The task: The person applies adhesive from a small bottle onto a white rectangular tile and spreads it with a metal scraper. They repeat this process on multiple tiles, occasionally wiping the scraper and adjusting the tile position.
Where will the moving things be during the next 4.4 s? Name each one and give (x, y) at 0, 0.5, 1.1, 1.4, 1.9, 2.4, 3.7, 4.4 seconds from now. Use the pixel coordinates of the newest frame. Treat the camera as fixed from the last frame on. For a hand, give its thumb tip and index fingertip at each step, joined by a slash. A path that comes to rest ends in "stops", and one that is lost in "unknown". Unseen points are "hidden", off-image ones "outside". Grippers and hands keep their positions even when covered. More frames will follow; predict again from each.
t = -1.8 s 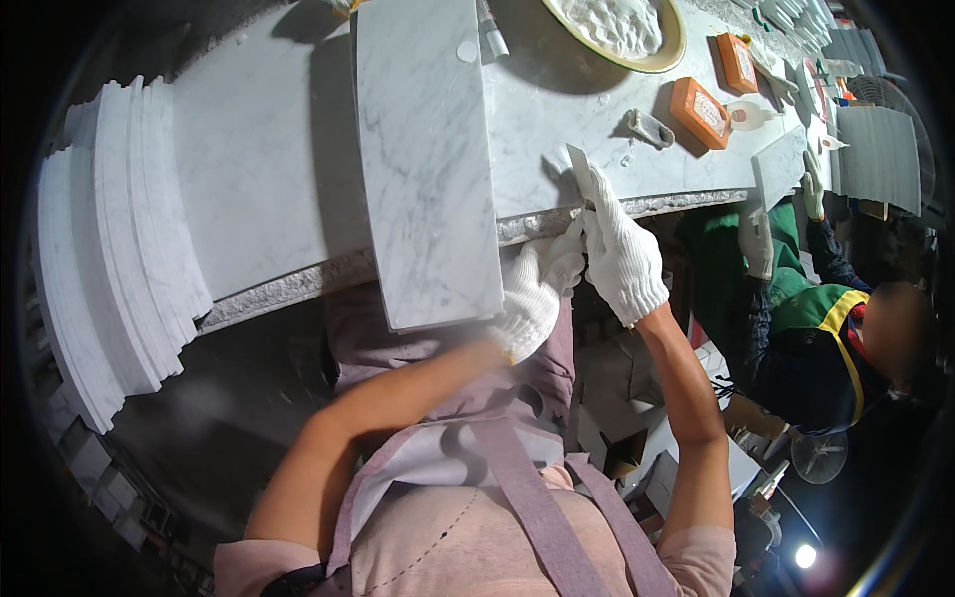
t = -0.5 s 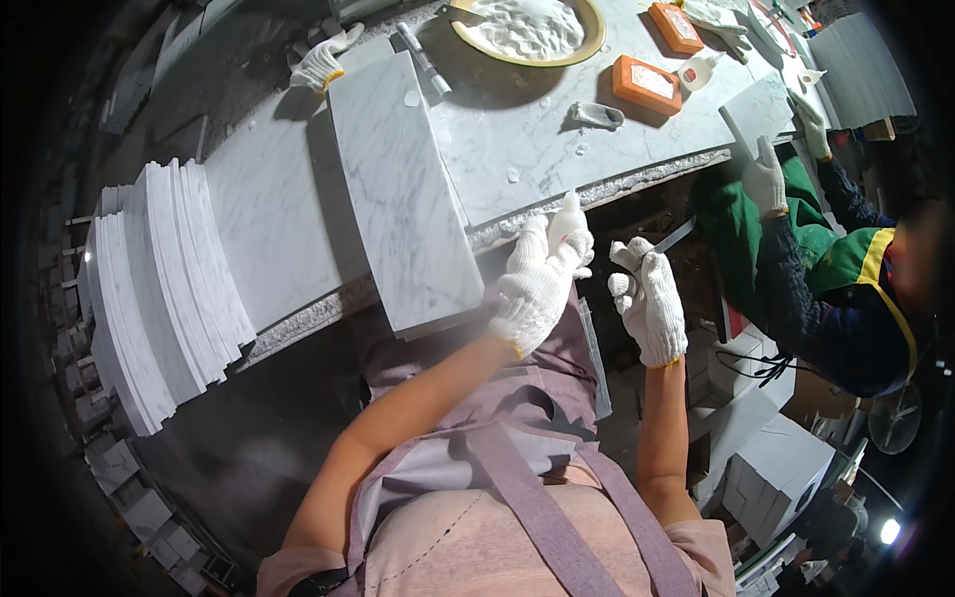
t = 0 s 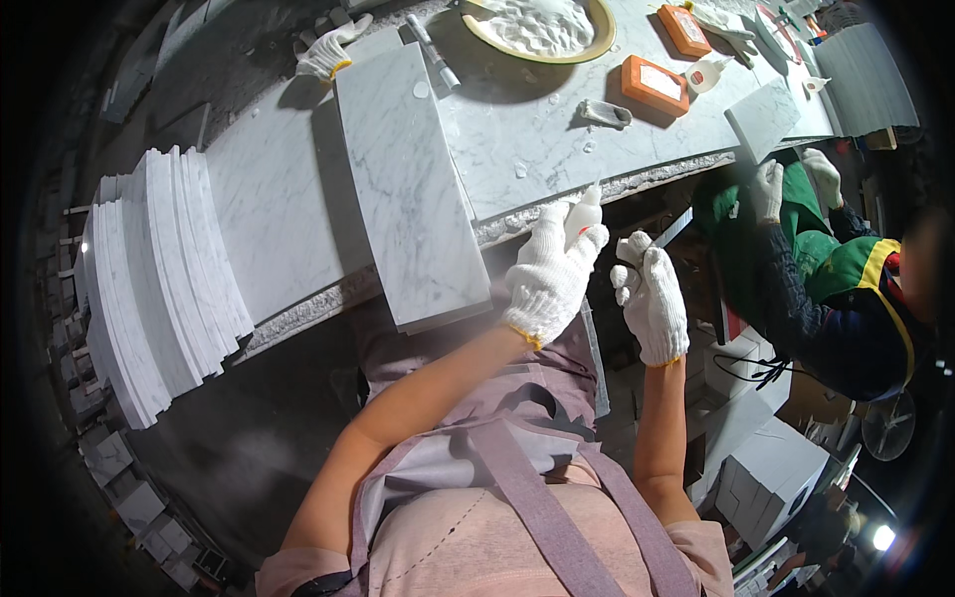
small translucent adhesive bottle: (585, 215) (565, 194) (295, 175) (281, 196) stops
metal scraper blade: (671, 230) (673, 197) (598, 163) (549, 165) (526, 173) (532, 163) (362, 185) (329, 226)
left hand: (591, 232)/(568, 206) (568, 218)/(563, 203) (275, 184)/(299, 147) (283, 216)/(307, 170) (285, 195)/(299, 164) (306, 198)/(283, 192) (391, 220)/(400, 217) (346, 256)/(360, 253)
right hand: (651, 249)/(632, 237) (644, 216)/(623, 204) (584, 198)/(562, 192) (542, 207)/(523, 189) (525, 214)/(508, 198) (523, 210)/(528, 171) (450, 212)/(433, 178) (320, 79)/(307, 39)

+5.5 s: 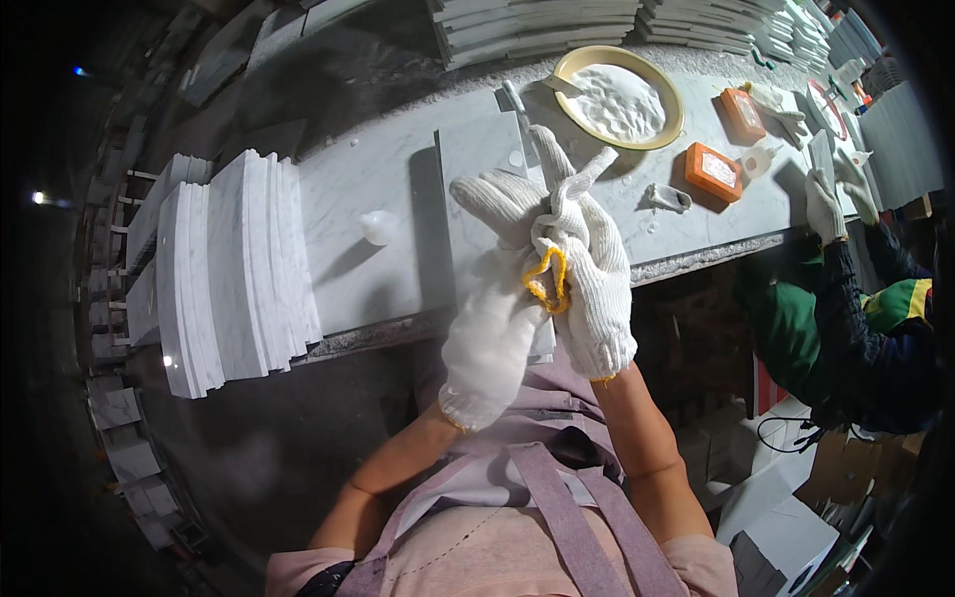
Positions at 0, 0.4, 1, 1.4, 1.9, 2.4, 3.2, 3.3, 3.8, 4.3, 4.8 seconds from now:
metal scraper blade: hidden hidden hidden hidden hidden (472, 227) (458, 261) (493, 259) (631, 285) (622, 267) (625, 255)
metal scraper blade: (563, 85) (563, 85) (563, 85) (563, 85) (563, 85) (563, 85) (631, 145) (644, 157) (686, 206) (635, 251) (605, 268)
loose white glove with yellow cuff: (540, 216) (533, 223) (532, 228) (530, 237) (553, 259) (601, 200) (375, 89) stops
left hand: (526, 306)/(513, 262) (519, 302)/(513, 256) (510, 301)/(506, 269) (497, 300)/(499, 277) (474, 303)/(483, 284) (466, 275)/(458, 276) (446, 312)/(445, 304) (468, 307)/(469, 300) (616, 318)/(615, 320) (615, 286)/(612, 290) (610, 278)/(608, 284)
right hand: (559, 228)/(561, 190) (539, 251)/(540, 209) (548, 251)/(548, 233) (546, 273)/(545, 247) (591, 277)/(582, 260) (605, 209)/(610, 190) (524, 77)/(532, 51) (544, 82)/(549, 65) (711, 226)/(715, 213) (649, 282)/(649, 257) (631, 298)/(625, 264)

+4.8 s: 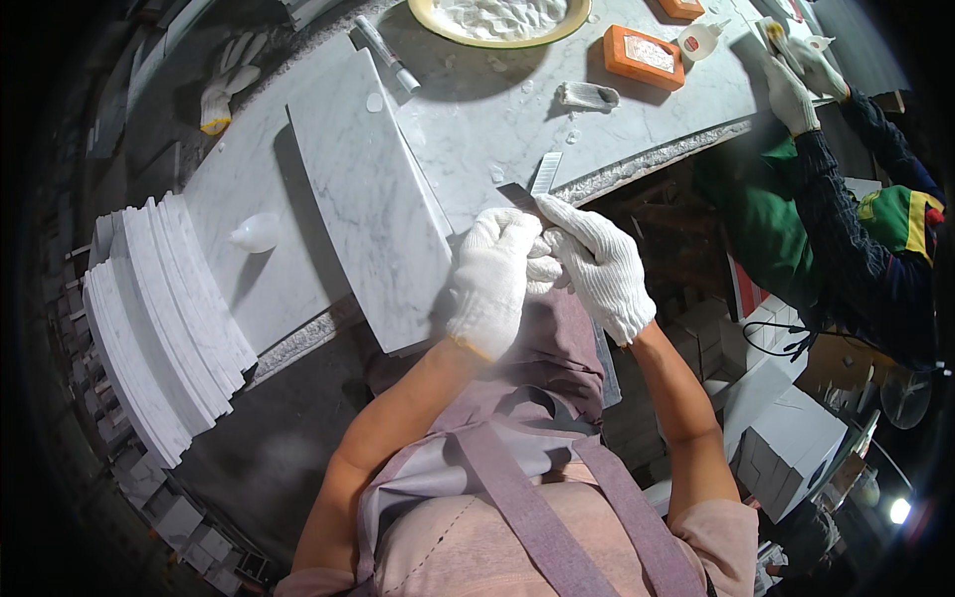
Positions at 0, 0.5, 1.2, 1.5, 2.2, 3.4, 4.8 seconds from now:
metal scraper blade: (522, 200) (530, 190) (546, 179) (532, 189) (542, 178) (518, 193) (579, 160)
left hand: (529, 212)/(530, 219) (531, 213)/(531, 217) (524, 212)/(529, 213) (521, 214)/(526, 218) (525, 208)/(528, 219) (512, 210)/(517, 209) (530, 184)/(511, 162)
right hand: (562, 230)/(546, 190) (575, 226)/(553, 194) (562, 224)/(547, 188) (560, 220)/(548, 182) (556, 208)/(548, 201) (560, 224)/(545, 201) (591, 197)/(592, 161)

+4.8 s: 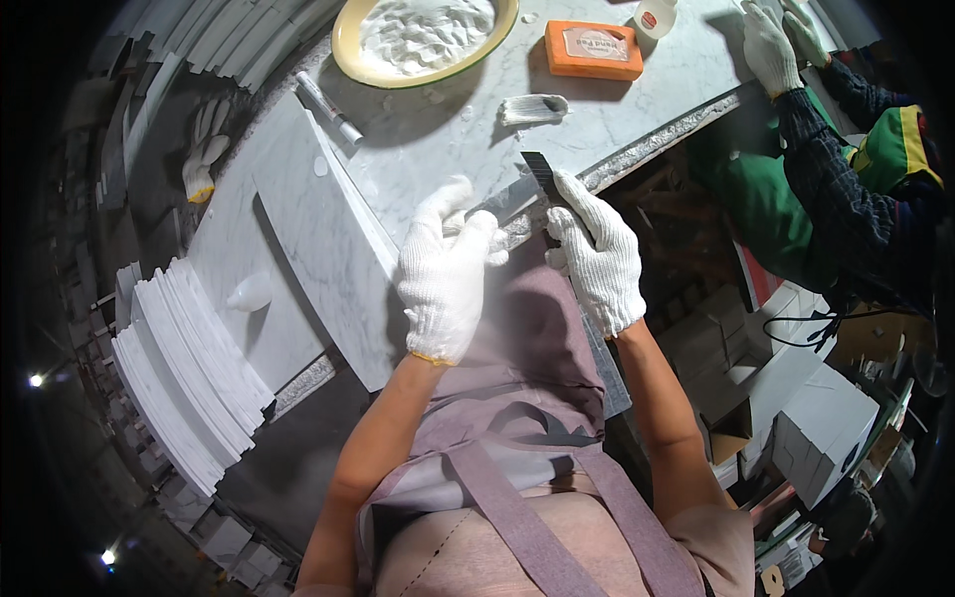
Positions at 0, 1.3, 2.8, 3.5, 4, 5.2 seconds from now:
metal scraper blade: (504, 200) (528, 181) (522, 173) (513, 179) (525, 165) (524, 167)
metal scraper blade: (542, 176) (520, 179) (504, 196) (512, 158) (501, 172) (491, 178)
left hand: (484, 216)/(467, 193) (487, 217)/(491, 210) (494, 217)/(489, 210) (502, 220)/(499, 218) (501, 219)/(494, 216) (492, 218)/(494, 209)
right hand: (556, 217)/(555, 176) (538, 217)/(535, 180) (525, 235)/(523, 193) (532, 183)/(514, 185) (517, 215)/(513, 177) (518, 214)/(508, 186)

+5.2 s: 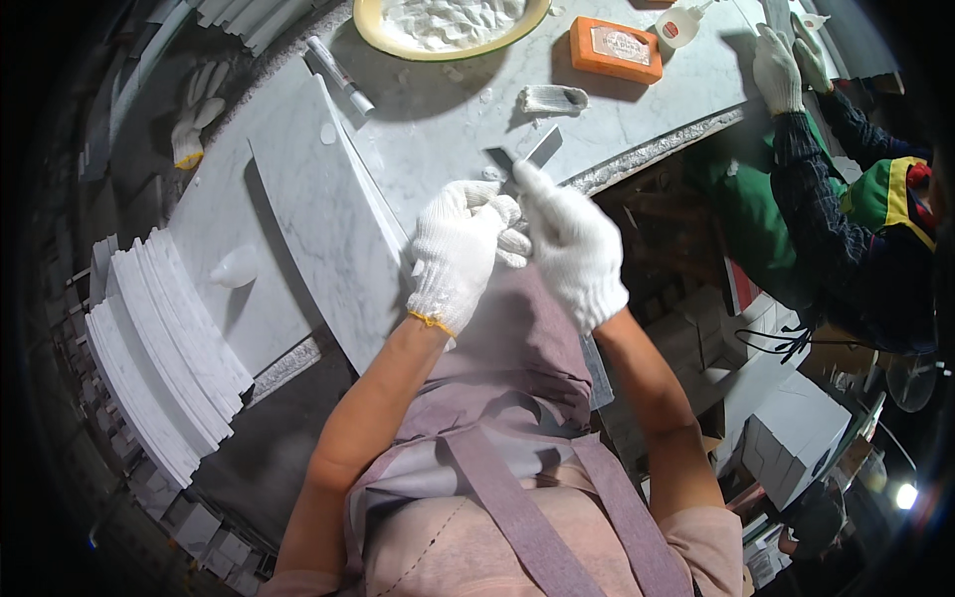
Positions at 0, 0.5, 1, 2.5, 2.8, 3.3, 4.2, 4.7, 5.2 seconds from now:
metal scraper blade: (504, 163) (532, 144) (501, 163) (554, 138) (545, 144) (534, 164) (507, 176) (517, 174) (564, 148)
right hand: (529, 201)/(521, 172) (528, 193)/(529, 158) (528, 188)/(525, 168) (561, 186)/(546, 173) (565, 188)/(549, 152) (552, 212)/(537, 178) (541, 210)/(533, 171) (557, 214)/(538, 182) (558, 197)/(556, 160)

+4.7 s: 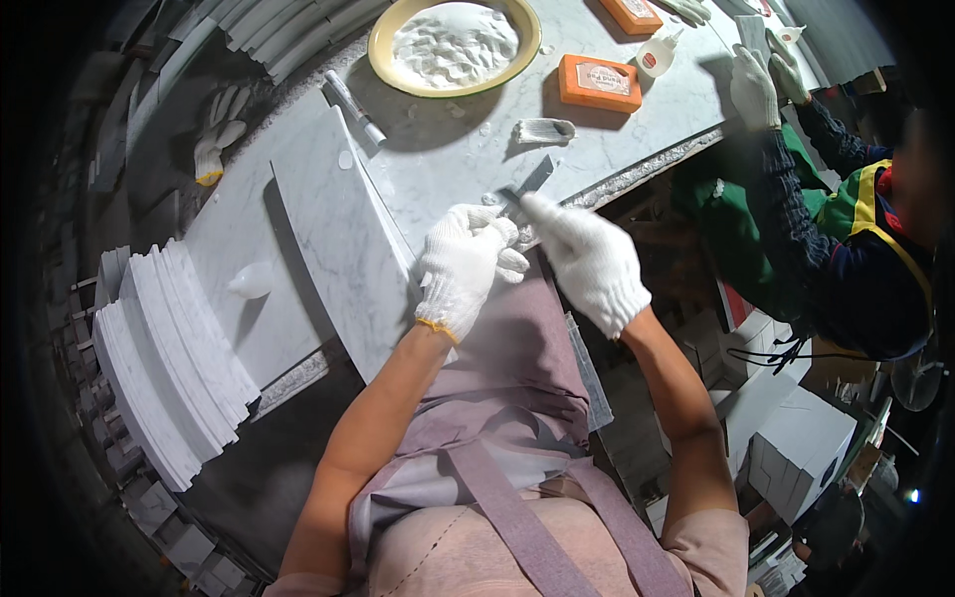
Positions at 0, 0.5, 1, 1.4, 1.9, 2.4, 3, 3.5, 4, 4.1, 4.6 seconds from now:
metal scraper blade: (533, 181) (523, 192) (530, 183) (519, 170) (506, 187) (486, 235) (579, 247) (598, 231) (600, 202) (551, 200) (517, 210)
metal scraper blade: (513, 200) (555, 175) (523, 191) (582, 191) (591, 162) (611, 256) (525, 226) (539, 223) (540, 198) (530, 211) (529, 195)
left hand: (506, 224)/(500, 221) (503, 220)/(501, 219) (504, 216)/(503, 217) (494, 207)/(492, 206) (474, 244)/(474, 233) (457, 288)/(453, 278) (533, 281)/(531, 262) (553, 260)/(546, 251) (534, 240)/(529, 211) (537, 233)/(524, 202) (507, 233)/(493, 207)
right hand: (550, 235)/(532, 206) (551, 220)/(548, 186) (541, 232)/(531, 196) (584, 226)/(590, 191) (608, 200)/(611, 181) (620, 289)/(618, 274) (549, 284)/(550, 259) (576, 259)/(555, 247) (592, 235)/(592, 217) (562, 231)/(566, 195) (544, 237)/(533, 202)

